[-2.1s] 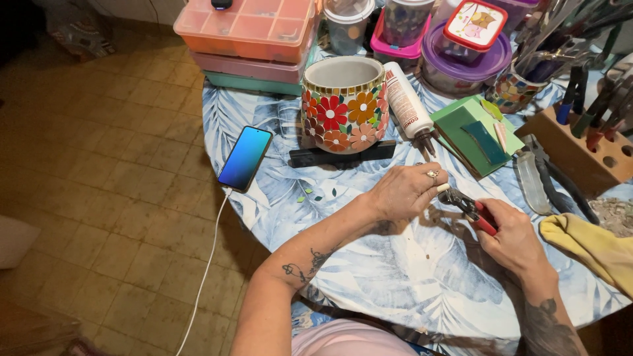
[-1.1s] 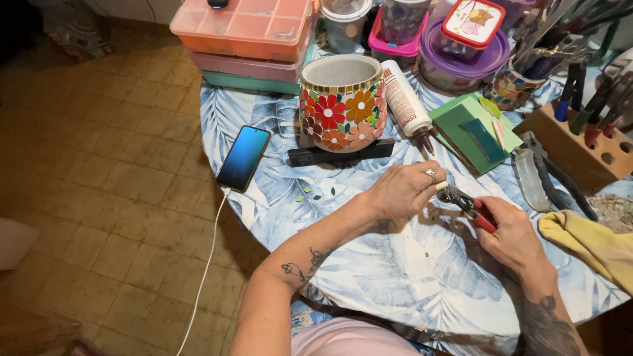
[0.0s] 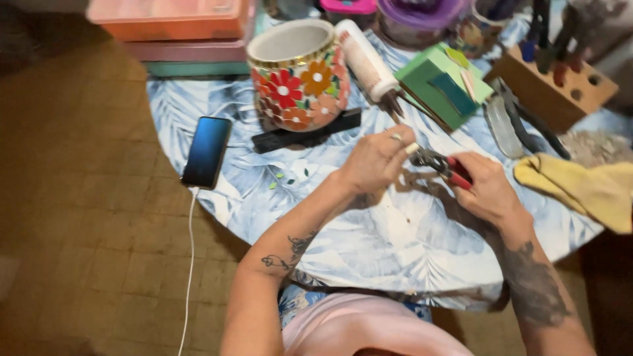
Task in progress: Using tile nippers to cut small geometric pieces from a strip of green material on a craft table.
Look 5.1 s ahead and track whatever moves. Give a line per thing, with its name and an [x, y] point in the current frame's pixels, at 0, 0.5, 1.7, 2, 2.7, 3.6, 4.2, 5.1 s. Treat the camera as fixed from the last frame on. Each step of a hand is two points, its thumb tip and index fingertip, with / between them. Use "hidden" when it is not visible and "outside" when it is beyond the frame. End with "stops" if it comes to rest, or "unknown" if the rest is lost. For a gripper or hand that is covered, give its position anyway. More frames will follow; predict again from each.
right hand: [457, 184]/[449, 162] [452, 181]/[449, 161] [455, 182]/[455, 172] [453, 178]/[448, 164] [454, 184]/[448, 167] [456, 181]/[456, 176] [452, 184]/[446, 160] [453, 182]/[448, 162]

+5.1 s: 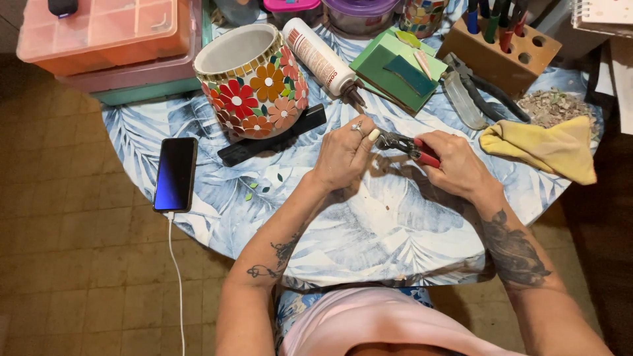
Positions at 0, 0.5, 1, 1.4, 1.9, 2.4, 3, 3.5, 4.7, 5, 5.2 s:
red-handled tile nippers: [407, 146] [407, 146] [407, 147] [410, 148] [410, 147] [407, 148] [407, 150] [410, 151] [412, 149] [459, 124] [441, 157]
left hand: [374, 132]/[370, 144] [375, 132]/[371, 145] [376, 134]/[370, 148] [373, 132]/[370, 150] [376, 132]/[371, 144] [375, 135]/[371, 143] [375, 139]/[369, 146] [377, 141]/[369, 150] [378, 138]/[374, 149] [379, 139]/[384, 154] [376, 147]/[379, 161]
right hand: [422, 162]/[414, 143] [423, 161]/[415, 141] [423, 162]/[416, 144] [425, 159]/[426, 152] [422, 161]/[415, 142] [422, 164]/[415, 142] [423, 166]/[415, 143] [424, 163]/[426, 155] [428, 160]/[429, 155] [422, 159]/[422, 153] [401, 177]/[406, 168]

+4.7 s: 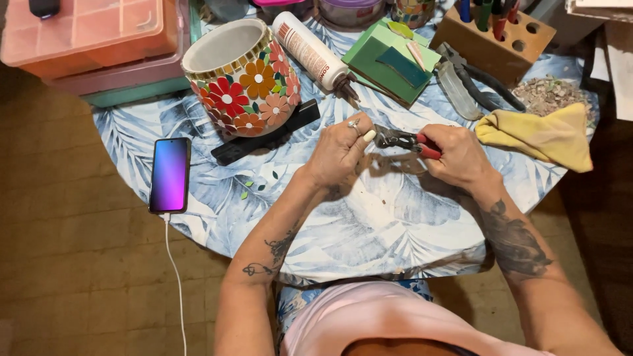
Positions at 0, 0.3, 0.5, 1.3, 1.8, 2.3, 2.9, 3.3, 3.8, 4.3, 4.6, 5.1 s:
red-handled tile nippers: [408, 141] [453, 115] [434, 150] [416, 154] [424, 135] [422, 137] [406, 114] [391, 132] stops
small green tile piece: hidden [377, 130] [373, 140] [374, 152] [384, 153] [381, 146] [364, 130] [353, 119] [356, 120] hidden hidden hidden
left hand: [371, 131]/[368, 143] [372, 133]/[377, 148] [369, 141]/[373, 156] [372, 141]/[377, 160] [374, 145]/[381, 164] [379, 147]/[380, 159] [351, 113]/[355, 127] [344, 111]/[343, 129] [352, 112]/[344, 129] stops
right hand: [424, 152]/[424, 147] [416, 152]/[417, 145] [395, 171]/[400, 162] [370, 169]/[382, 157] [389, 154]/[399, 145] [383, 150]/[393, 140] [417, 130]/[409, 121] [406, 147]/[396, 131] [404, 147]/[394, 129] [410, 152]/[402, 138] [403, 149]/[392, 132] [405, 150]/[395, 135]

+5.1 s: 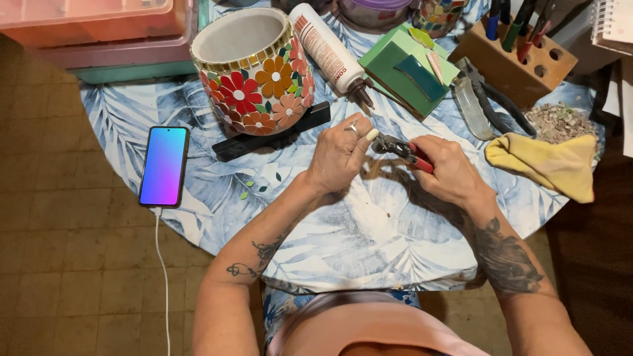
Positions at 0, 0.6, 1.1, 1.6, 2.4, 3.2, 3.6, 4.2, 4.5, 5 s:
left hand: [373, 131]/[362, 147] [374, 132]/[361, 148] [371, 132]/[359, 150] [370, 134]/[357, 151] [369, 135]/[358, 153] [365, 139]/[360, 151] stops
right hand: [417, 167]/[408, 150] [416, 168]/[407, 151] [416, 172]/[410, 158] [411, 170]/[403, 149] [413, 171]/[414, 161] [409, 176]/[400, 152] [409, 178]/[400, 156] [413, 172]/[404, 154] [412, 172]/[406, 156] [411, 173]/[403, 151]

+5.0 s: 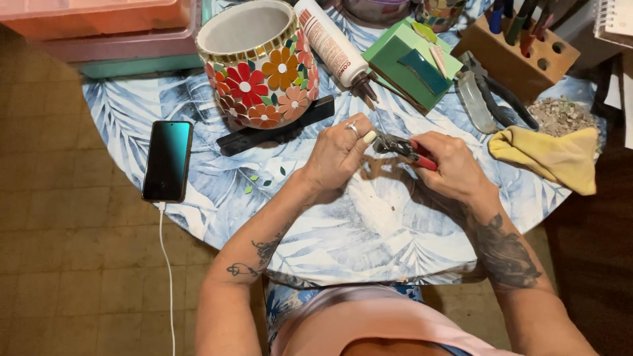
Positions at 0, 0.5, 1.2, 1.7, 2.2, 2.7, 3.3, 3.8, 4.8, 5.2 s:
red-handled tile nippers: [407, 149] [402, 151] [405, 147] [405, 147] [404, 148] [402, 148] [406, 151] [403, 149] [467, 164] [481, 182]
left hand: [371, 133]/[367, 145] [372, 135]/[368, 145] [374, 132]/[371, 141] [371, 132]/[370, 144] [369, 133]/[368, 147] [370, 133]/[367, 145] [370, 137]/[369, 151] [371, 133]/[365, 147] [257, 195]/[266, 189] [269, 192]/[260, 188]
right hand: [417, 166]/[409, 144] [418, 169]/[409, 144] [418, 165]/[413, 149] [417, 165]/[412, 148] [419, 165]/[415, 153] [416, 165]/[410, 142] [420, 164]/[420, 159] [416, 164]/[412, 142] [456, 182]/[454, 175] [462, 192]/[462, 179]

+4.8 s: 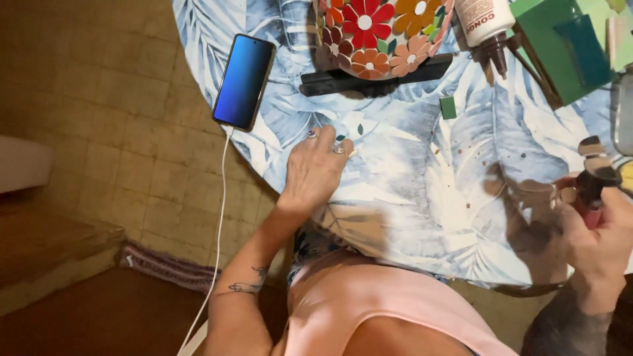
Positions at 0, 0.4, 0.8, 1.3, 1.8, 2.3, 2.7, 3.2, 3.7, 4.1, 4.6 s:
red-handled tile nippers: [591, 183] [602, 210] outside outside [492, 231] [360, 198] [360, 169] [397, 175] [464, 180] [482, 181] [474, 190]
yellow cloth: [626, 176] [626, 176] [626, 176] [626, 176] outside [432, 213] [440, 188] [527, 196] [427, 215] [526, 195] [595, 202]
left hand: [330, 148]/[342, 144] [342, 146]/[334, 140] [427, 202]/[426, 149] [523, 268]/[549, 184] [509, 258]/[529, 233] [370, 215]/[389, 196] [370, 185]/[391, 176] [406, 190]/[426, 176] [477, 196]/[483, 188] [505, 199]/[495, 199] [487, 213]/[491, 200]
right hand: [564, 198]/[565, 190] [569, 214]/[574, 199] [601, 238]/[578, 233] [615, 276]/[619, 257] outside [506, 224]/[436, 224] [458, 166]/[458, 134] [573, 173]/[577, 140] [475, 224]/[459, 195] [611, 190]/[600, 147] outside

